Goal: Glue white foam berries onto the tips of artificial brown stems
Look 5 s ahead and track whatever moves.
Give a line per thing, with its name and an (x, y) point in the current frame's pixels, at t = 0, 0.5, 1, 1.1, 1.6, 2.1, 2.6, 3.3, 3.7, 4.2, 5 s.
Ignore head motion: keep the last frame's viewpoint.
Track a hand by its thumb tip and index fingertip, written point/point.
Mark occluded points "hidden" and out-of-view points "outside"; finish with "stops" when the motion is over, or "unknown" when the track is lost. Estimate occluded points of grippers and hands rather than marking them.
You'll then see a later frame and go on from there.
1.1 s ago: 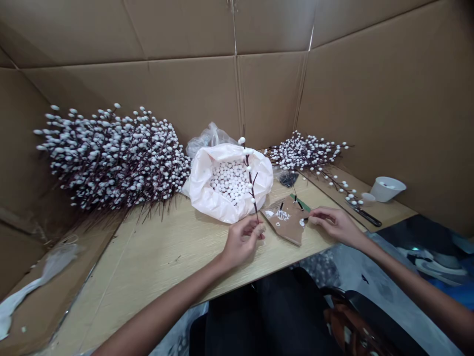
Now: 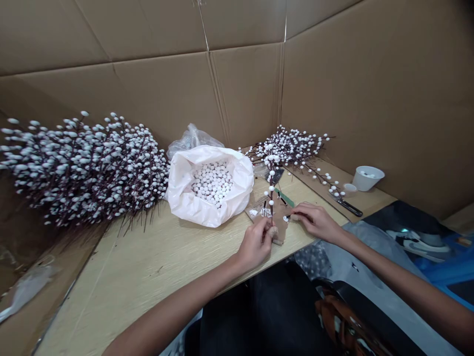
brown stem with white berries: (271, 189) (273, 189) (273, 189) (273, 189) (273, 189) (273, 190) (273, 190) (273, 190) (273, 189) (222, 172) (199, 183)
small black glue applicator stick: (288, 217) (289, 217) (289, 215) (289, 215) (290, 218) (294, 208) (289, 215) (289, 218) (289, 214) (275, 186) (211, 195)
left hand: (276, 229)/(276, 232) (274, 230)/(277, 232) (274, 230)/(276, 232) (274, 230)/(277, 232) (275, 229)/(277, 232) (274, 230)/(275, 233) (275, 230)/(276, 232) (274, 231)/(277, 232) (275, 230)/(276, 232) (248, 218)/(247, 220) (215, 224)/(215, 228)
right hand: (295, 214)/(290, 218) (295, 216)/(290, 220) (296, 213)/(291, 216) (296, 213)/(291, 217) (294, 215)/(292, 219) (297, 209)/(297, 211) (292, 214)/(291, 217) (292, 216)/(291, 219) (291, 212)/(291, 215) (281, 187)/(277, 185) (215, 194)/(214, 194)

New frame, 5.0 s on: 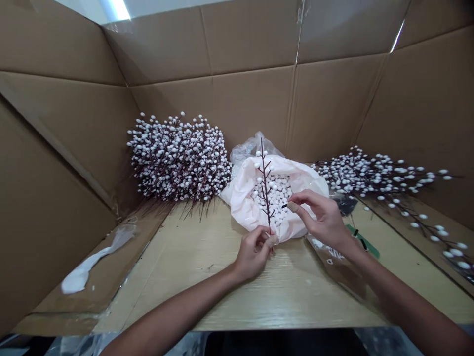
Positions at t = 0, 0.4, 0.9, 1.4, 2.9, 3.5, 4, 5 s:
brown stem with white berries: (266, 188) (268, 187) (269, 186) (269, 189) (281, 194) (280, 194) stops
small black glue applicator stick: (285, 206) (283, 209) (285, 207) (305, 186) (303, 189) (301, 190) (301, 189) (312, 181)
left hand: (278, 238)/(273, 240) (278, 239)/(275, 240) (277, 239)/(275, 243) (277, 240)/(276, 244) (280, 244)/(280, 249) (281, 244)/(280, 248) (280, 243)/(280, 247) (279, 242)/(279, 244)
right hand: (291, 206)/(289, 206) (289, 208)/(286, 209) (291, 207)/(289, 206) (311, 189)/(312, 186) (309, 187)/(309, 187) (308, 189)/(307, 187) (308, 188)/(306, 188) (319, 186)/(321, 180)

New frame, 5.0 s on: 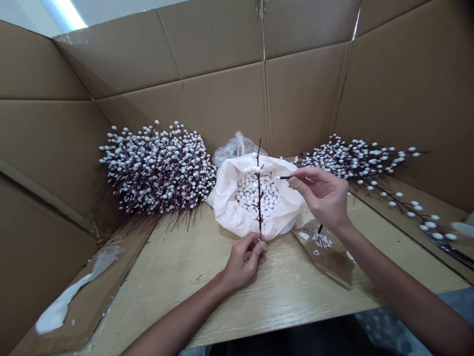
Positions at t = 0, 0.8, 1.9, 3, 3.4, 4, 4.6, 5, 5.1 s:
brown stem with white berries: (259, 192) (267, 194) stops
small black glue applicator stick: (284, 178) (288, 170) (287, 170) (305, 155) (306, 162) (297, 108) (272, 134) stops
right hand: (292, 182)/(292, 176) (295, 178)/(296, 171) (294, 176)/(294, 170) (310, 162)/(313, 158) (312, 161)/(324, 164) (305, 114)/(318, 110) (278, 135)/(281, 132) stops

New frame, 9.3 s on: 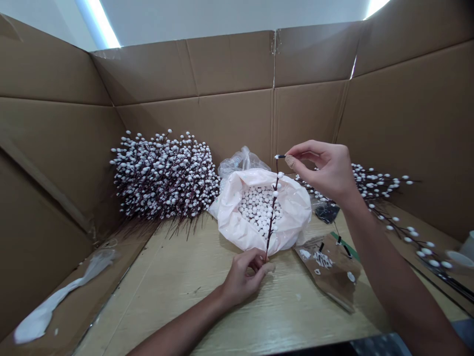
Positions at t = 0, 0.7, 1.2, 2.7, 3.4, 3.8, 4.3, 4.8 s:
brown stem with white berries: (273, 210) (270, 208) (268, 208) (264, 207) (266, 202) (270, 204) (269, 204) (263, 205)
small black glue applicator stick: (281, 156) (280, 156) (281, 156) (300, 141) (361, 259) (364, 273) (362, 276) (367, 283)
left hand: (272, 266)/(268, 266) (272, 266)/(266, 265) (270, 263)/(264, 264) (268, 260)/(263, 263) (272, 259)/(267, 261) (275, 262)/(269, 265) (276, 261)/(268, 265) (285, 265)/(273, 262)
right hand: (290, 162)/(286, 159) (289, 162)/(285, 159) (290, 163)/(283, 160) (305, 150)/(305, 142) (366, 259)/(363, 257) (367, 273)/(365, 273) (367, 277)/(364, 270) (337, 264)/(347, 268)

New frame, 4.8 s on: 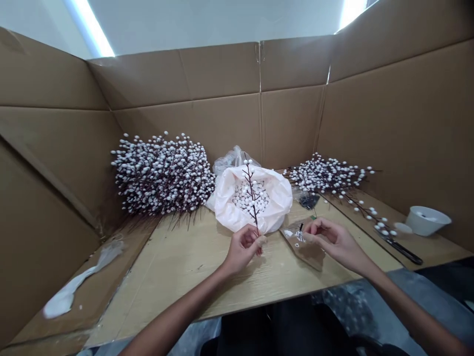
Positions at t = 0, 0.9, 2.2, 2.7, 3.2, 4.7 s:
brown stem with white berries: (252, 194) (242, 189) (254, 100) (246, 99) (239, 97) (216, 127)
white foam berry: hidden hidden hidden hidden (243, 174) (241, 162)
left hand: (268, 238)/(260, 238) (265, 228)/(255, 230) (249, 198)/(253, 196) (254, 197)/(258, 187) (241, 174)/(241, 161) (237, 162)/(236, 157)
right hand: (307, 234)/(315, 237) (252, 216)/(249, 215) (269, 143)/(266, 149) (267, 144)/(265, 151) (267, 147)/(267, 154) (252, 167)/(252, 170)

